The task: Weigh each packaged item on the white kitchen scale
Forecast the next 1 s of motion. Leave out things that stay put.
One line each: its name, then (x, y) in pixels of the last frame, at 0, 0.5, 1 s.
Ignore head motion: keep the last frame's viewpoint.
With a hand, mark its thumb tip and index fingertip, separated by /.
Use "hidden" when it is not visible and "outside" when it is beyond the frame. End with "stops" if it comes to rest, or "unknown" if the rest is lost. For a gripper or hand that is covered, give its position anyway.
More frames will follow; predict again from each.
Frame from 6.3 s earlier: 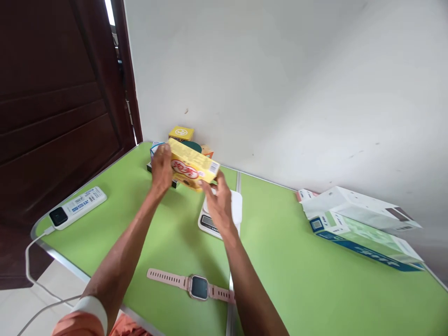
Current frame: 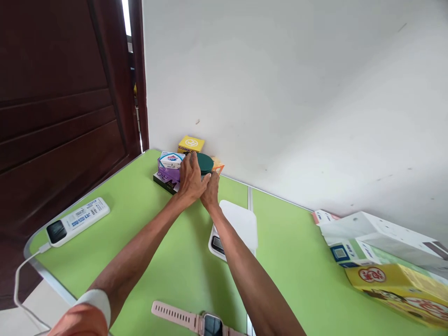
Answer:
dark green lidded jar: (202, 169) (208, 169) (258, 190)
left hand: (207, 173)/(197, 152) (219, 170)/(201, 148) (257, 198)/(254, 157)

